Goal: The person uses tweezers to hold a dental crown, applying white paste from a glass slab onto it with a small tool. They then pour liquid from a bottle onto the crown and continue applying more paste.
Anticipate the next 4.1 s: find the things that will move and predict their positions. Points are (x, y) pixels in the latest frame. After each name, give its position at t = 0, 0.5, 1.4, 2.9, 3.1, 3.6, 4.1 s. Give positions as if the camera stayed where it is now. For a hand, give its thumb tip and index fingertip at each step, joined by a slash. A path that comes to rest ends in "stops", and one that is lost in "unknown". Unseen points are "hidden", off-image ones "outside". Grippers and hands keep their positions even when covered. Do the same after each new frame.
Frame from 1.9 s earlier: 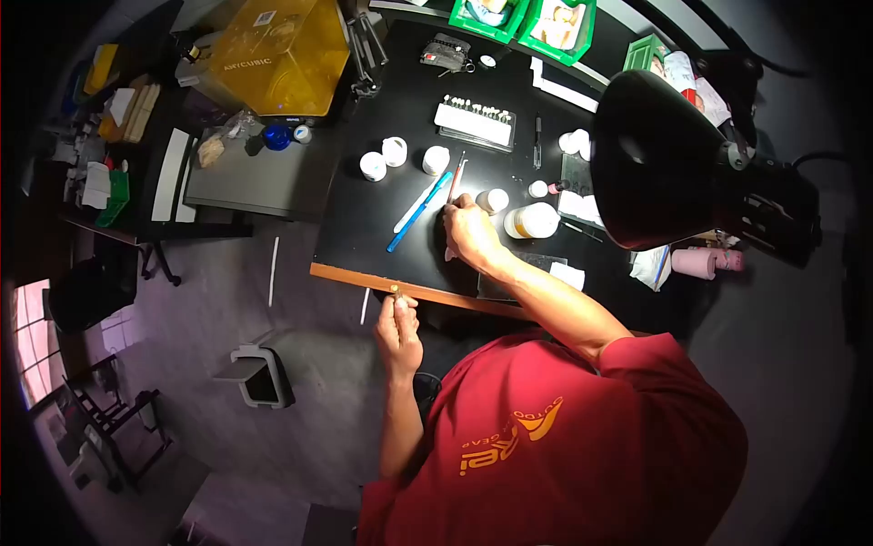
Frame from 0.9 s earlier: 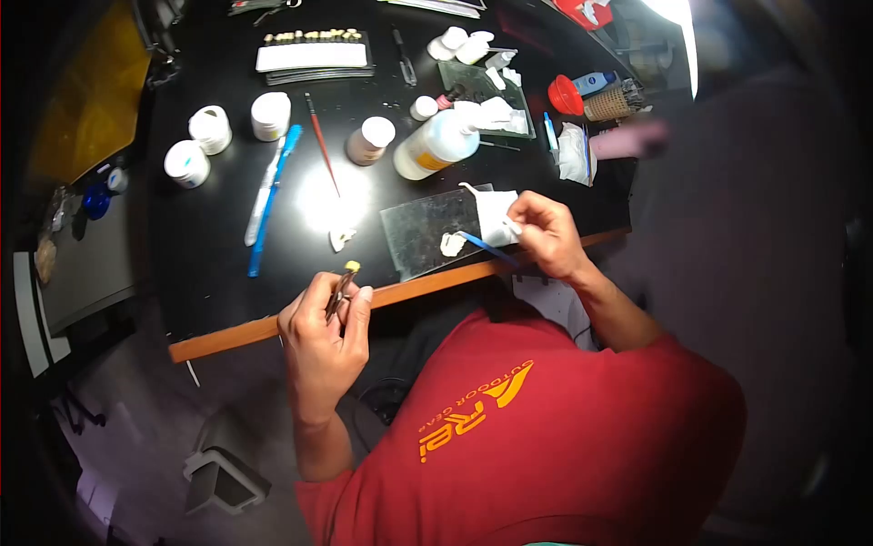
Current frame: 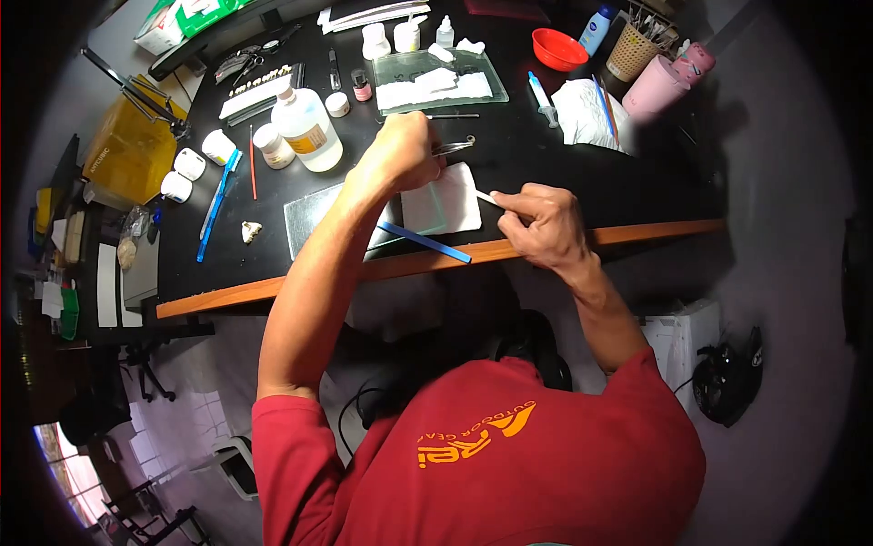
metal tweezers: (450, 147) (457, 148) (455, 149) (254, 219) (271, 244) (291, 250) (291, 251)
small dental crown: (471, 139) (474, 139) (475, 144) (266, 212) (283, 235) (302, 241) (303, 243)
thin white applicator tool: (499, 205) (496, 198) (503, 197) (479, 188) stops
blue mixing spatula: (423, 240) (423, 240) (423, 240) (423, 240) (423, 240) (413, 224) (424, 224)
left hand: (434, 169)/(436, 157) (443, 172)/(442, 160) (438, 171)/(441, 162) (239, 231)/(255, 219) (259, 252)/(272, 250) (275, 255)/(284, 256) (279, 258)/(283, 263)
right hand: (509, 209)/(498, 193) (510, 205)/(496, 185) (519, 210)/(517, 198) (389, 305)/(388, 283) (396, 364)/(386, 363) (416, 234)/(408, 222) (419, 229)/(412, 221)

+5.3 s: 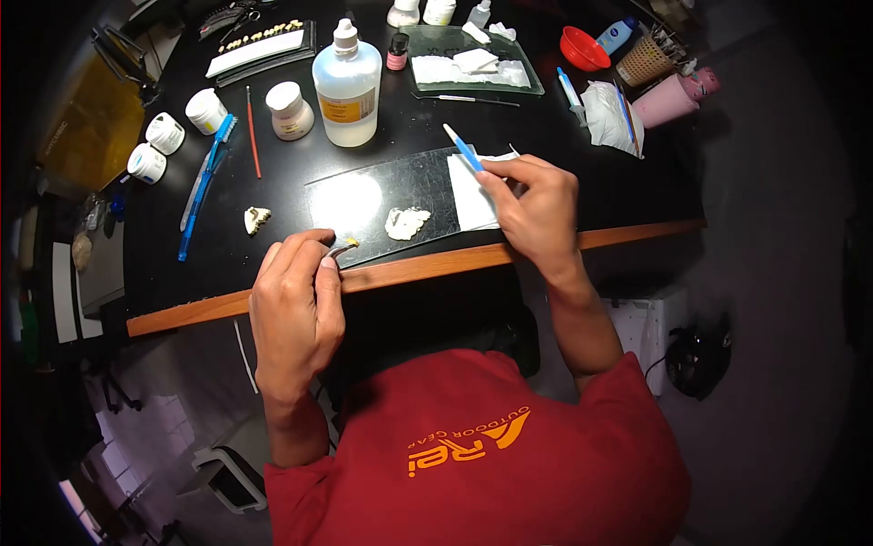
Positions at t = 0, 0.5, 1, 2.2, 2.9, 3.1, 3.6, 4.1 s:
metal tweezers: (336, 251) (336, 251) (343, 255) (351, 273) (358, 289) stops
small dental crown: (352, 242) (354, 243) (361, 246) (372, 271) (377, 284) (377, 286) (369, 274) (368, 279)
thin white applicator tool: (516, 152) (535, 178) (502, 241) (452, 251) (458, 248) (458, 251) (436, 277) (432, 281)
left hand: (322, 259)/(324, 264) (322, 261)/(327, 270) (338, 265)/(342, 251) (349, 278)/(347, 252) (358, 299)/(352, 267) (363, 305)/(352, 276) stops
right hand: (486, 176)/(488, 164) (544, 188)/(551, 180) (506, 231)/(491, 219) (461, 254)/(447, 246) (463, 251)/(447, 242) (461, 252)/(449, 244) (451, 284)/(438, 279) (440, 287)/(429, 283)

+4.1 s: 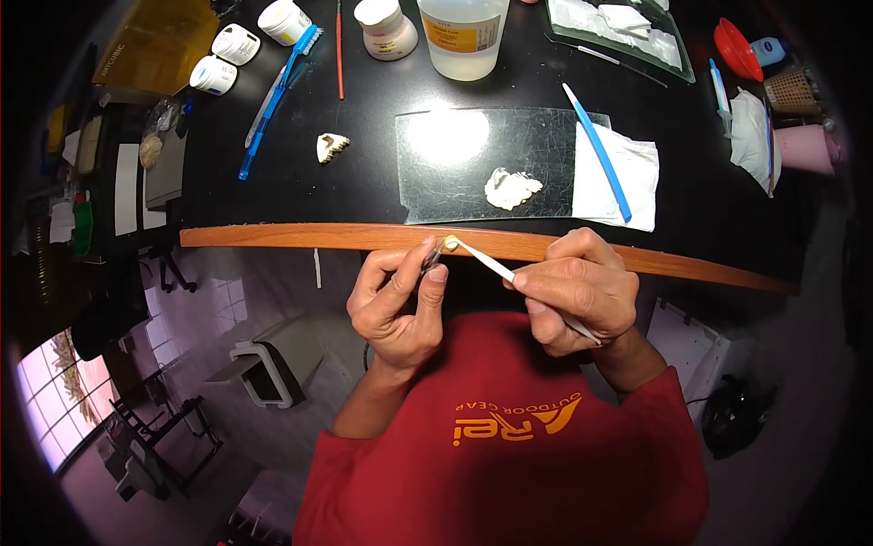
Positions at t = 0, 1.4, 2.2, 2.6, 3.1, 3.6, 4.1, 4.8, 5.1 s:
metal tweezers: (431, 258) (437, 246) (446, 229) (445, 231) (444, 230) (443, 231) (450, 238) (447, 235) (445, 232)
small dental crown: (450, 243) (461, 235) (469, 227) stops
thin white applicator tool: (524, 285) (570, 256) (536, 276) stops
left hand: (440, 267)/(428, 238) (435, 257)/(433, 226) (433, 244)/(435, 224) (431, 244)/(433, 224) (431, 244)/(433, 226) (431, 247)/(435, 225) (440, 250)/(443, 226) (436, 248)/(438, 224) (434, 245)/(435, 223)
right hand: (531, 286)/(519, 281) (568, 248)/(560, 241) (541, 279)/(525, 270) (542, 280)/(529, 269) (542, 283)/(533, 276) (534, 280)/(525, 269) stops

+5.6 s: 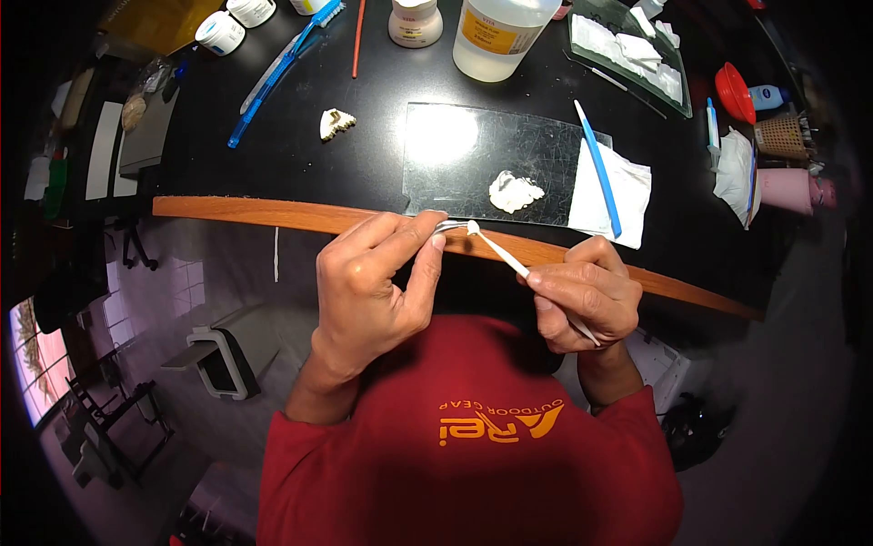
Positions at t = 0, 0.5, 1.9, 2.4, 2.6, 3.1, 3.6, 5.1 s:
thin white applicator tool: (536, 280) (539, 281) (542, 281) (542, 281) (541, 282) (543, 285) (570, 262) (543, 280)
right hand: (544, 284)/(531, 275) (541, 286)/(534, 276) (547, 285)/(537, 275) (542, 285)/(534, 278) (539, 287)/(533, 279) (532, 295)/(533, 282) (567, 263)/(560, 251) (549, 284)/(537, 276)

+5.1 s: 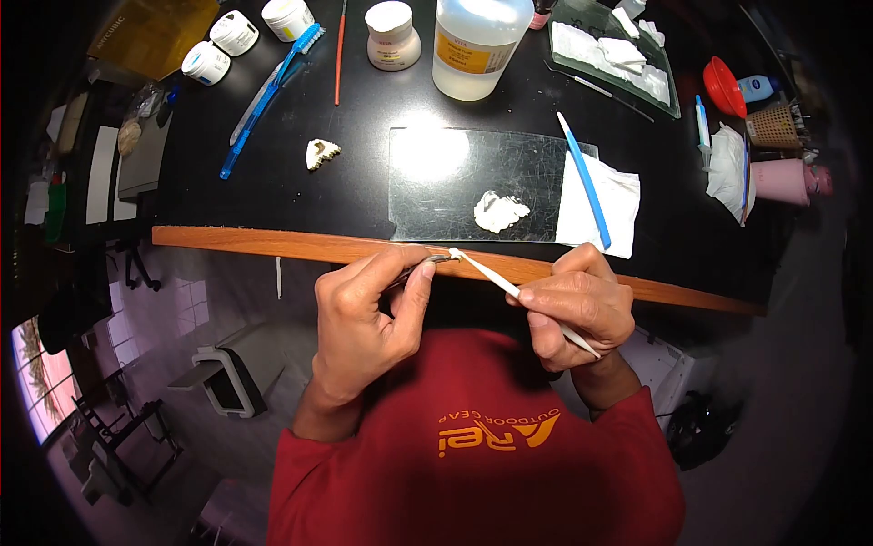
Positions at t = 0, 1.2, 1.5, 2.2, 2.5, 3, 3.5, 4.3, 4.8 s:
metal tweezers: (432, 259) (432, 262) (431, 261) (403, 257) (415, 247) (421, 261) (413, 263) (428, 267) (432, 256)
small dental crown: (454, 254) (454, 255) (454, 255) (421, 256) (440, 249) (447, 262) (439, 261) (450, 255) (454, 246)
thin white applicator tool: (528, 300) (531, 299) (531, 303) (561, 289) (563, 288) (574, 279) (549, 274) (555, 286) (521, 300)
left hand: (423, 262)/(427, 259) (420, 265)/(425, 261) (421, 263)/(426, 260) (413, 264)/(421, 247) (405, 249)/(409, 227) (414, 266)/(417, 237) (408, 274)/(406, 245) (421, 276)/(421, 252) (423, 265)/(425, 241)
right hand: (535, 303)/(521, 297) (526, 303)/(521, 296) (528, 305)/(523, 299) (573, 298)/(560, 292) (574, 298)/(563, 288) (573, 289)/(566, 275) (551, 277)/(539, 260) (550, 289)/(541, 276) (519, 305)/(510, 300)

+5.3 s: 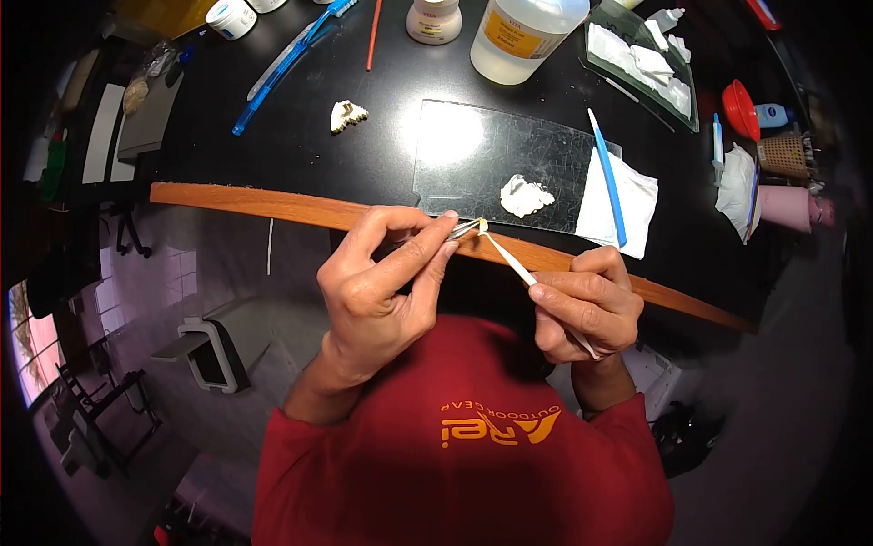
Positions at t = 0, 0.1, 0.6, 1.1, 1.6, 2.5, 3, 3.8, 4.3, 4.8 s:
metal tweezers: (460, 231) (460, 230) (461, 233) (460, 238) (458, 237) (426, 210) (412, 268) (281, 166) (602, 30) (498, 108)
small dental crown: (482, 225) (482, 225) (483, 225) (481, 227) (479, 227) (436, 174) (418, 163) (295, 60) outside outside
thin white applicator tool: (540, 291) (541, 289) (541, 284) (544, 282) (545, 284) (593, 274) (656, 217) (680, 54) (701, 178) (683, 189)
plastic bottle with yellow label: (521, 34) (521, 34) (521, 34) (521, 34) (521, 34) (521, 34) (521, 34) (606, 27) (667, 232) (640, 242)
left hand: (445, 243)/(456, 214) (445, 243)/(457, 215) (446, 245)/(458, 217) (446, 250)/(457, 225) (445, 249)/(454, 226) (430, 225)/(431, 201) (385, 210)/(416, 189) (389, 165)/(393, 126) (735, 208)/(698, 112) (640, 189)/(618, 113)
right hand: (542, 295)/(529, 288) (541, 292)/(530, 286) (542, 288)/(533, 281) (549, 292)/(540, 278) (552, 291)/(541, 282) (593, 279)/(587, 263) (664, 239)/(628, 201) (555, 31)/outside (598, 265)/(664, 165) (592, 261)/(659, 195)

